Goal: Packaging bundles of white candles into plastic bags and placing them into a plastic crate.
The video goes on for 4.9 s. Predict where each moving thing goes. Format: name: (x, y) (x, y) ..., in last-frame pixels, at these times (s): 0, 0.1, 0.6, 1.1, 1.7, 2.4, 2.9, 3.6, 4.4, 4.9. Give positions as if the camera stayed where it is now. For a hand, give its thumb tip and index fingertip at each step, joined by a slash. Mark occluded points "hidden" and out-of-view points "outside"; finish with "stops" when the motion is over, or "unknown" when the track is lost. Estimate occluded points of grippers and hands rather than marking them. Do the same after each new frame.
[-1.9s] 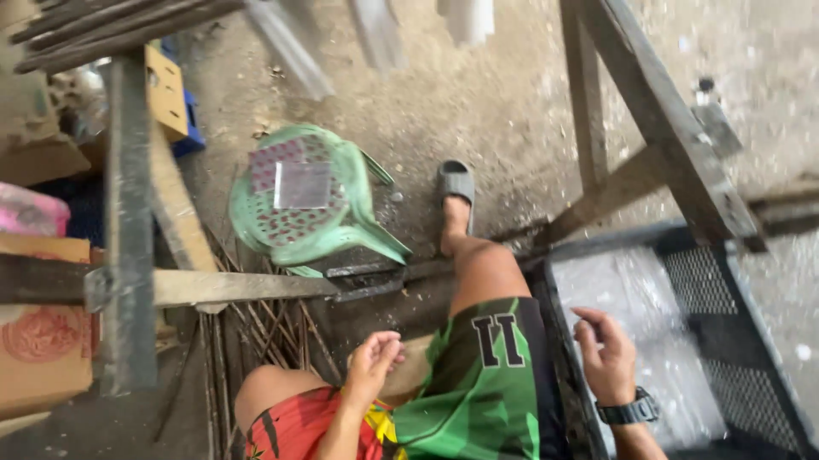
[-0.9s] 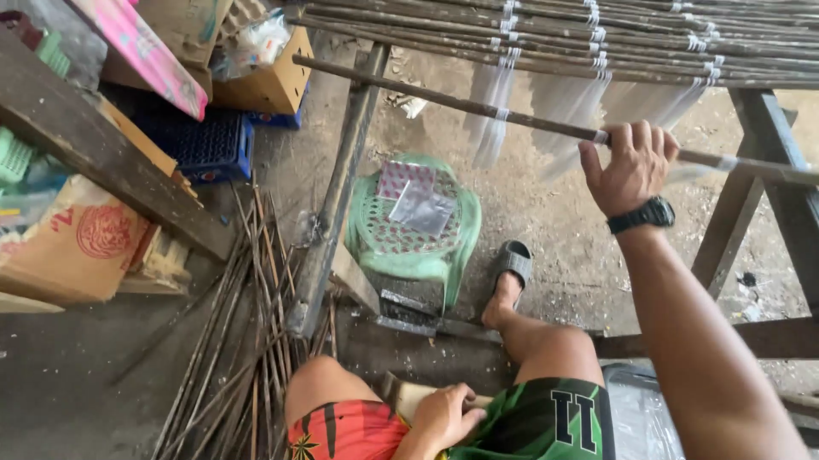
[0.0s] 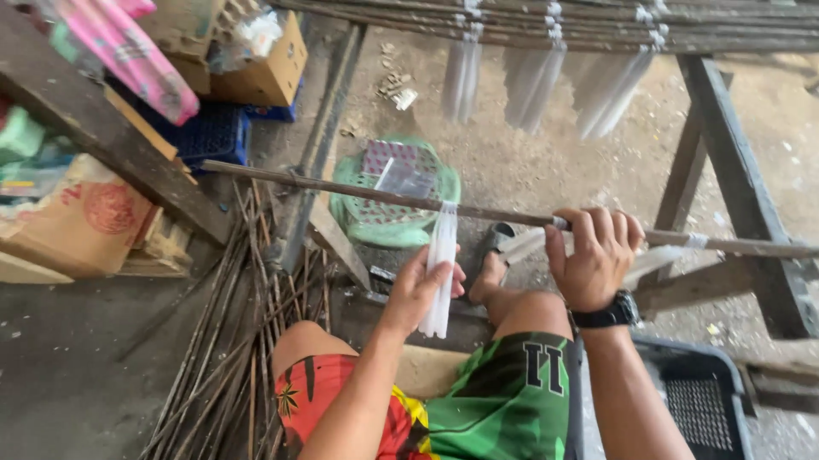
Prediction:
long wooden rod: (561, 222) (556, 224) (564, 201) (580, 205) (502, 207) stops
bundle of white candles: (440, 272) (437, 274) (415, 249) (179, 214) (436, 322) (405, 290) (397, 250) (404, 266) (374, 273) (423, 310)
bundle of white candles: (527, 244) (528, 253) (542, 233) (574, 270) (494, 228) stops
bundle of white candles: (659, 258) (654, 265) (675, 248) (688, 277) (595, 246) stops
clear plastic bag: hidden hidden hidden hidden hidden (412, 188) (404, 180) (389, 167) (414, 184) (435, 345)
left hand: (447, 262)/(452, 247) (456, 275)/(454, 251) (429, 239)/(442, 259) (157, 192)/(174, 193) (454, 330)/(454, 335) (406, 301)/(405, 303) (386, 266)/(388, 274) (402, 290)/(393, 299) (386, 275)/(388, 289) (436, 334)/(425, 324)
right hand: (544, 226)/(559, 218) (542, 229)/(559, 215) (558, 201)/(569, 185) (569, 203)/(579, 189) (436, 281)/(420, 275) (426, 197)/(431, 196) (431, 189)/(434, 194) (401, 145)/(396, 138) (411, 195)/(416, 188) (441, 340)/(443, 331)

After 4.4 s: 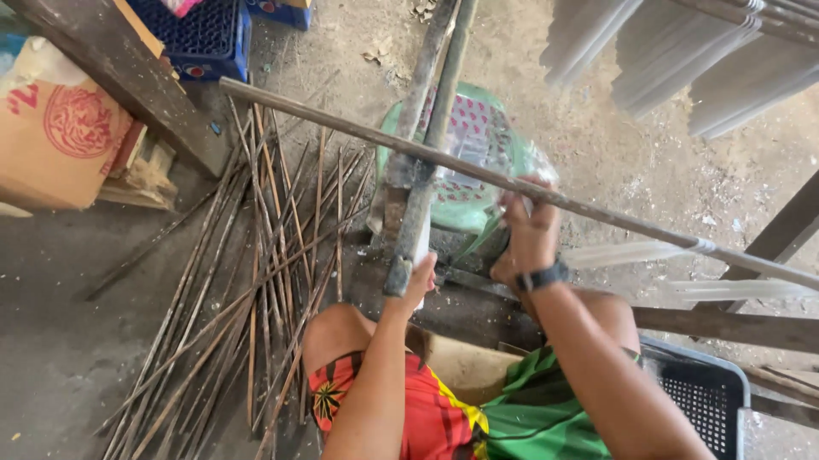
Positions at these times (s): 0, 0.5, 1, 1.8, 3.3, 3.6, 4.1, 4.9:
bundle of white candles: (421, 256) (512, 336) (530, 348) (525, 348) (530, 358) (530, 347) (627, 417) (670, 443)
clear plastic bag: (527, 179) (528, 383) (566, 387) (562, 390) (536, 343) (534, 342) (628, 428) (667, 448)
left hand: (435, 261)/(435, 277) (532, 372)/(512, 353) (558, 387)/(542, 383) (554, 374)/(541, 377) (509, 348)/(519, 357) (503, 362)/(498, 350) outside/(586, 437) outside/(611, 454)
right hand: (513, 188)/(524, 181) (533, 377)/(535, 365) (617, 387)/(583, 369) (592, 363)/(590, 371) (534, 368)/(527, 362) (552, 434)/(538, 420) (666, 411)/(634, 374) (718, 445)/(684, 405)

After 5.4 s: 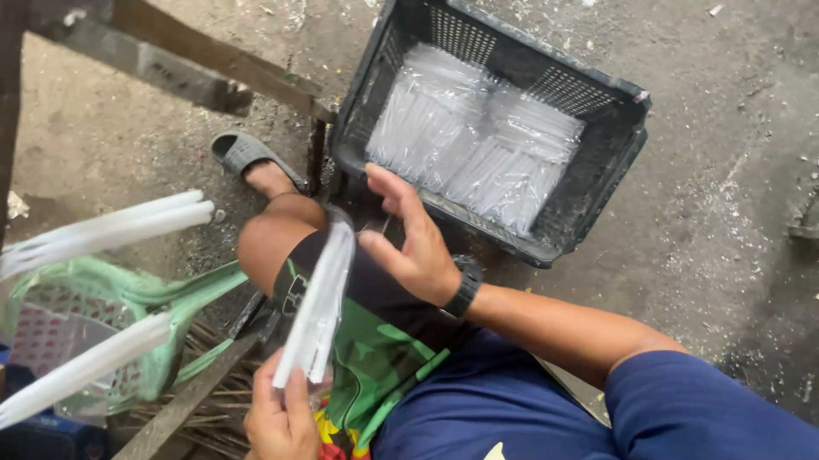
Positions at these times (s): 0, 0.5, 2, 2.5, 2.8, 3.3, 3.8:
long wooden rod: (8, 115) (8, 115) (8, 115) (8, 115) (8, 115) (45, 270) (60, 221)
bundle of white candles: (316, 307) (408, 258) (501, 178) hidden hidden hidden hidden
bundle of white candles: (87, 367) (87, 367) (87, 367) (79, 374) (153, 419) outside outside
bundle of white candles: (109, 231) (109, 231) (109, 231) (109, 231) (109, 231) (146, 261) hidden
clear plastic bag: (317, 307) (408, 258) (501, 178) hidden hidden hidden hidden
left hand: (293, 371)/(288, 349) (349, 319)/(329, 279) (296, 345)/(303, 321) (53, 388)/(56, 358) (117, 429)/(113, 405) outside outside
right hand: (364, 236)/(374, 171) (418, 263)/(412, 254) (502, 198)/(513, 177) (334, 261)/(303, 231) (67, 444)/outside outside outside

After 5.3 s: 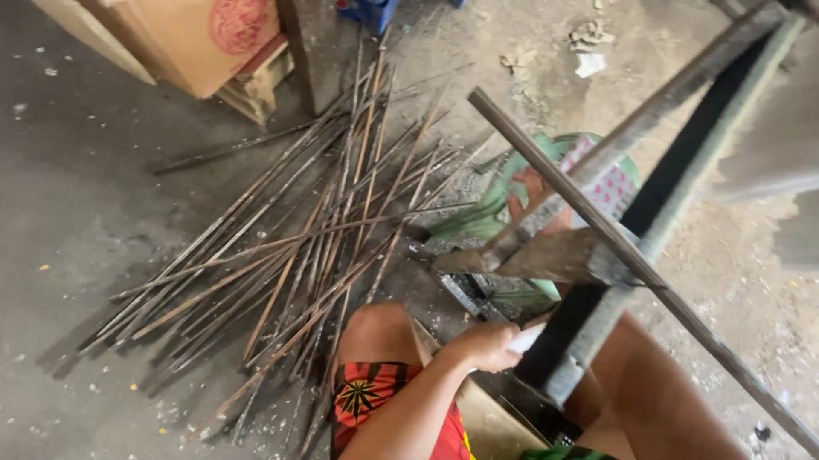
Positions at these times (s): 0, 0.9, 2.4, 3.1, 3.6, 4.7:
bundle of white candles: (527, 339) (540, 334) (555, 327) (540, 310) outside outside
clear plastic bag: hidden (636, 230) (636, 250) (616, 341) outside outside
left hand: (516, 359)/(513, 345) (511, 378)/(505, 351) (498, 370)/(506, 349) (537, 347)/(520, 321) outside outside
right hand: (525, 188)/(529, 172) (677, 200)/(691, 207) (694, 211)/(699, 219) (666, 342)/(663, 342) outside outside

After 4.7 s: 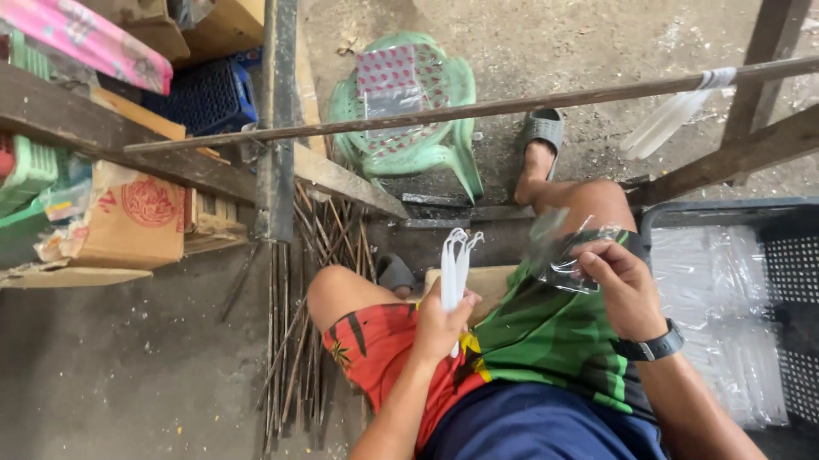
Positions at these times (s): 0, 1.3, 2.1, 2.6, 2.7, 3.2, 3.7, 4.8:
bundle of white candles: (453, 284) (468, 245) (471, 253) (443, 233) (447, 232) (490, 274) (480, 285) (563, 280)
clear plastic bag: (567, 253) (503, 280) (504, 261) (488, 261) (490, 262) (511, 228) (485, 212) (564, 276)
left hand: (474, 297)/(466, 292) (484, 270)/(476, 260) (487, 281)/(478, 264) (470, 258)/(458, 247) (470, 261)/(461, 252) (498, 303)/(486, 287) (498, 285)/(499, 273) (522, 306)/(542, 282)
right hand: (585, 254)/(580, 251) (512, 270)/(505, 275) (522, 246)/(518, 241) (512, 263)/(510, 255) (515, 263)/(512, 256) (516, 236)/(505, 231) (488, 269)/(479, 268) (584, 261)/(534, 250)

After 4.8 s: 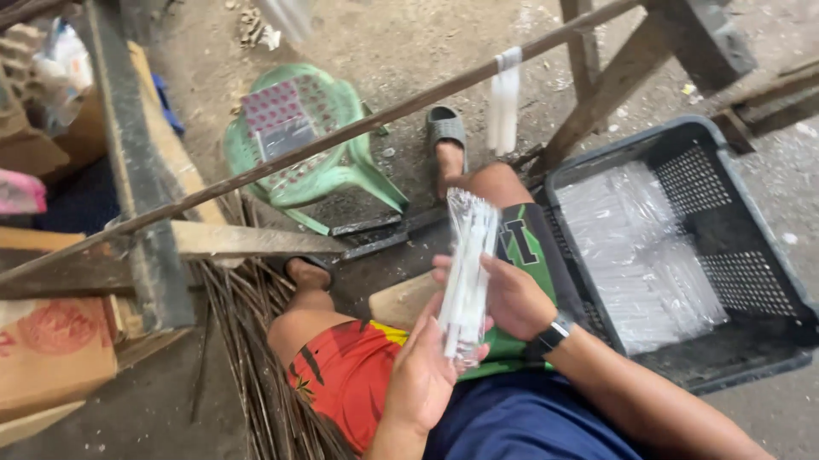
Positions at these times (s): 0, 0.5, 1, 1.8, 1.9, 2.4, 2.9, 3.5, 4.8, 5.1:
bundle of white candles: (468, 279) (491, 251) (505, 252) (504, 288) (523, 305) (608, 266) (642, 265) (645, 251) hidden hidden
bundle of white candles: (504, 105) (504, 105) (504, 105) (504, 105) (504, 105) (504, 105) (504, 105) (504, 105) (504, 105) (502, 133)
clear plastic bag: (468, 275) (487, 261) (500, 261) (501, 289) (519, 306) (601, 261) (642, 265) (644, 248) hidden hidden
left hand: (433, 318)/(451, 286) (474, 336)/(467, 339) (478, 335)/(476, 339) (474, 296)/(482, 275) (504, 306)/(512, 291) (553, 293)/(528, 224) (575, 258)/(569, 231) (604, 277)/(593, 257) (417, 204)/(407, 177) (318, 158)/(293, 146)
right hand: (480, 255)/(440, 257) (492, 252)/(468, 236) (508, 258)/(487, 242) (622, 279)/(605, 226) (545, 338)/(531, 288) (634, 287)/(608, 272) (651, 256)/(644, 248) (642, 240)/(634, 239) (527, 124)/(540, 74) (490, 76)/(480, 76)

